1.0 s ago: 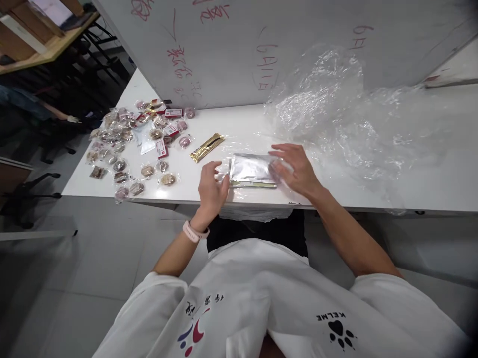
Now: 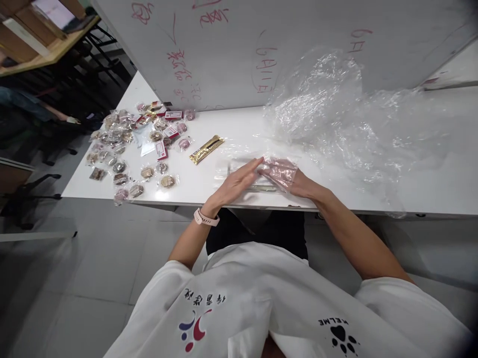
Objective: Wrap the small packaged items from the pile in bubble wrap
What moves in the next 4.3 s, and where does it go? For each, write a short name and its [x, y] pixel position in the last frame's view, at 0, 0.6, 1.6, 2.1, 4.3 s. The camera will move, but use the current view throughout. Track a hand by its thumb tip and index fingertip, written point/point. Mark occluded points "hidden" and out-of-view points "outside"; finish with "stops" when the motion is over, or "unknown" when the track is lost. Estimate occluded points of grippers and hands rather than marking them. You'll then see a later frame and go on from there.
clear plastic wrap sheet: [258, 176] [256, 167] [251, 165] [254, 167] hidden
left hand: [257, 176]/[267, 160] [266, 193]/[262, 161] [238, 172]/[229, 165] [251, 164]/[240, 155] [236, 187]/[234, 176]

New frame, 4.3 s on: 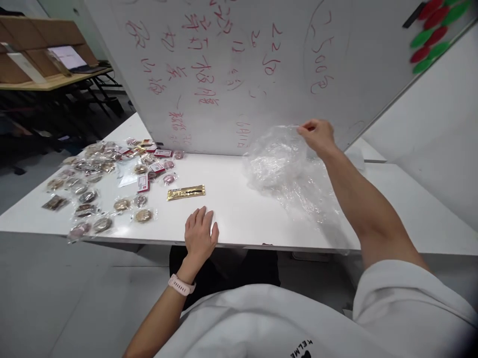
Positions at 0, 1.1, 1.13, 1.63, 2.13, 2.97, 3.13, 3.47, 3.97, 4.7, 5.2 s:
long gold foil packet: [186, 192] [186, 192] [186, 192] [186, 192] [186, 192] [186, 192] [186, 192] [186, 192] [188, 193] [183, 175] [207, 189]
clear plastic wrap sheet: [280, 159] [240, 221] [241, 221] [239, 220] [238, 217] [235, 214] [241, 212] [253, 214] [244, 212] stops
crumpled heap of clear plastic wrap: [299, 179] [305, 186] [306, 187] [298, 190] [320, 182] [335, 200] stops
left hand: [215, 224]/[214, 213] [182, 223]/[174, 214] [184, 220]/[177, 211] [185, 224]/[185, 217] [162, 182]/[161, 183] [148, 177]/[145, 176] [177, 189]/[166, 169] [234, 254]/[239, 226] [190, 198]/[192, 191] [184, 181]/[181, 181] unknown
right hand: [297, 126]/[299, 132] [275, 195]/[278, 182] [277, 193]/[281, 180] [259, 176]/[258, 163] [319, 162]/[315, 154] [271, 187]/[271, 193] [274, 187]/[275, 194] [294, 185]/[295, 177] [235, 216]/[228, 203] stops

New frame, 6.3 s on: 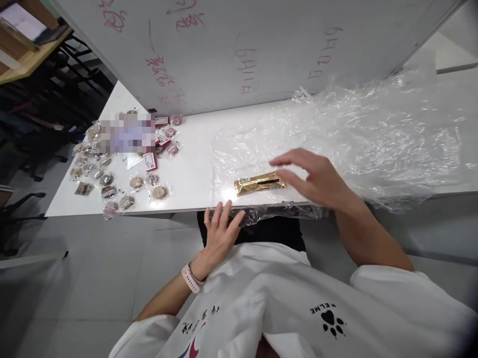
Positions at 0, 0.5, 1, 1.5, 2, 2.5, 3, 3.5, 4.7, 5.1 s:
long gold foil packet: [259, 183] [259, 183] [259, 183] [251, 204] [248, 192] [245, 178] [241, 171] [252, 171] [232, 164] [227, 176]
clear plastic wrap sheet: [263, 174] [263, 172] [260, 166] [255, 178] [252, 171] [251, 168] [246, 166] [261, 166] [258, 158] [241, 163]
left hand: [238, 227]/[244, 218] [207, 187]/[206, 193] [231, 177]/[233, 170] [234, 207]/[239, 197] [238, 199]/[236, 185] [232, 171]/[231, 167] [198, 178]/[199, 179] [251, 170]/[247, 157] [229, 173]/[230, 164] [240, 183]/[244, 172]
right hand: [273, 178]/[265, 169] [315, 198]/[311, 196] [302, 175]/[298, 157] [277, 204]/[267, 191] [269, 190]/[265, 180] [265, 165]/[262, 160] [258, 175]/[249, 169] [260, 178]/[250, 172] [282, 169]/[283, 165] [252, 176]/[241, 166]

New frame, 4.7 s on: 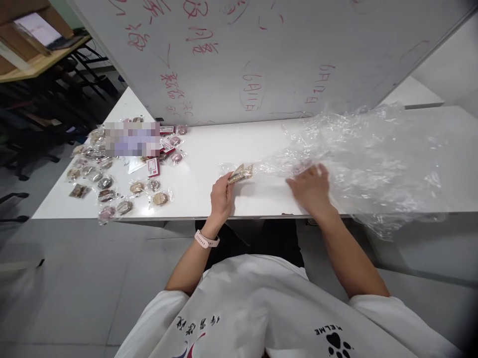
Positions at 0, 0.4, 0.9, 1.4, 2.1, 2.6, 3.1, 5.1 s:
long gold foil packet: [240, 174] [236, 184] [243, 186] [243, 177] [246, 171] outside hidden hidden
clear plastic wrap sheet: [258, 169] [240, 173] [242, 177] [243, 175] [246, 171] outside hidden hidden
crumpled heap of clear plastic wrap: [377, 164] [377, 164] [377, 164] [377, 164] [377, 164] [377, 164] [377, 164] [346, 141]
left hand: [232, 182]/[234, 173] [242, 192]/[246, 182] [238, 195]/[244, 181] [239, 169]/[234, 165] [237, 166]/[232, 168] [223, 189]/[221, 184] [222, 188]/[220, 184] [218, 222]/[220, 242]
right hand: [283, 181]/[283, 178] [254, 186]/[244, 176] [248, 195]/[241, 182] [250, 168]/[254, 172] [252, 173]/[259, 173] outside [405, 78]/[410, 75] [337, 148]/[325, 149]

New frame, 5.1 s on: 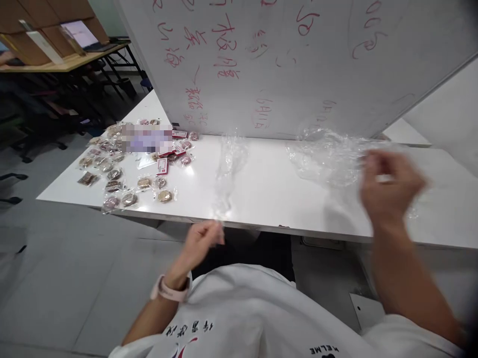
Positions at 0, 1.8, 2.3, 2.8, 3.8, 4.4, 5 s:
small red and white box: hidden hidden [175, 149] [177, 152] [262, 201] stops
clear plastic wrap sheet: [230, 171] [247, 186] [247, 186] [247, 186] [247, 186] [261, 197] [267, 192]
crumpled heap of clear plastic wrap: [344, 164] [361, 170] stops
left hand: [221, 223]/[220, 243] [231, 187]/[226, 176] [170, 156]/[170, 143] [186, 150]/[174, 144] [255, 203]/[266, 199] [218, 241]/[222, 232] [230, 178]/[238, 178]
right hand: [335, 169]/[325, 170] [292, 188]/[294, 179] [268, 192]/[265, 184] [269, 191]/[266, 184] [279, 182]/[275, 177] [280, 241]/[275, 239] [310, 198]/[294, 190]

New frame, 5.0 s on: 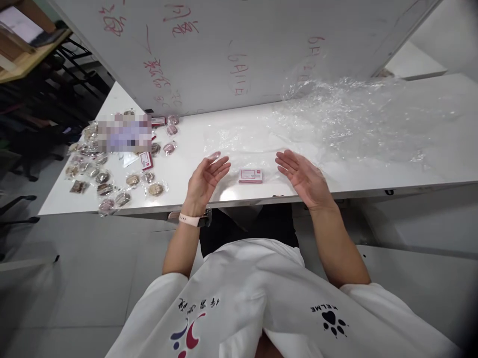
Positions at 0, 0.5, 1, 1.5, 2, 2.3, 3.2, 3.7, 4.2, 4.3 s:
small red and white box: [251, 176] [250, 178] [246, 181] [244, 180] [245, 165] [242, 164] [254, 164] [245, 167] [244, 166] [243, 164]
clear plastic wrap sheet: [252, 164] [251, 164] [247, 169] [243, 167] [245, 157] [236, 151] [255, 146] [244, 152] stops
left hand: [211, 157]/[221, 156] [244, 185]/[243, 172] [238, 184]/[234, 184] [214, 184]/[218, 176] [234, 160]/[231, 158] [235, 175]/[238, 175] [245, 170]/[252, 162] [242, 173]/[244, 160] [240, 157]/[236, 163] [238, 155]/[236, 157]
right hand: [298, 162]/[282, 156] [256, 187]/[253, 173] [255, 180]/[257, 183] [252, 181]/[254, 177] [253, 157]/[251, 153] [248, 168]/[241, 161] [262, 166]/[256, 154] [247, 174]/[240, 165] [246, 164]/[247, 159] [244, 170]/[245, 160]

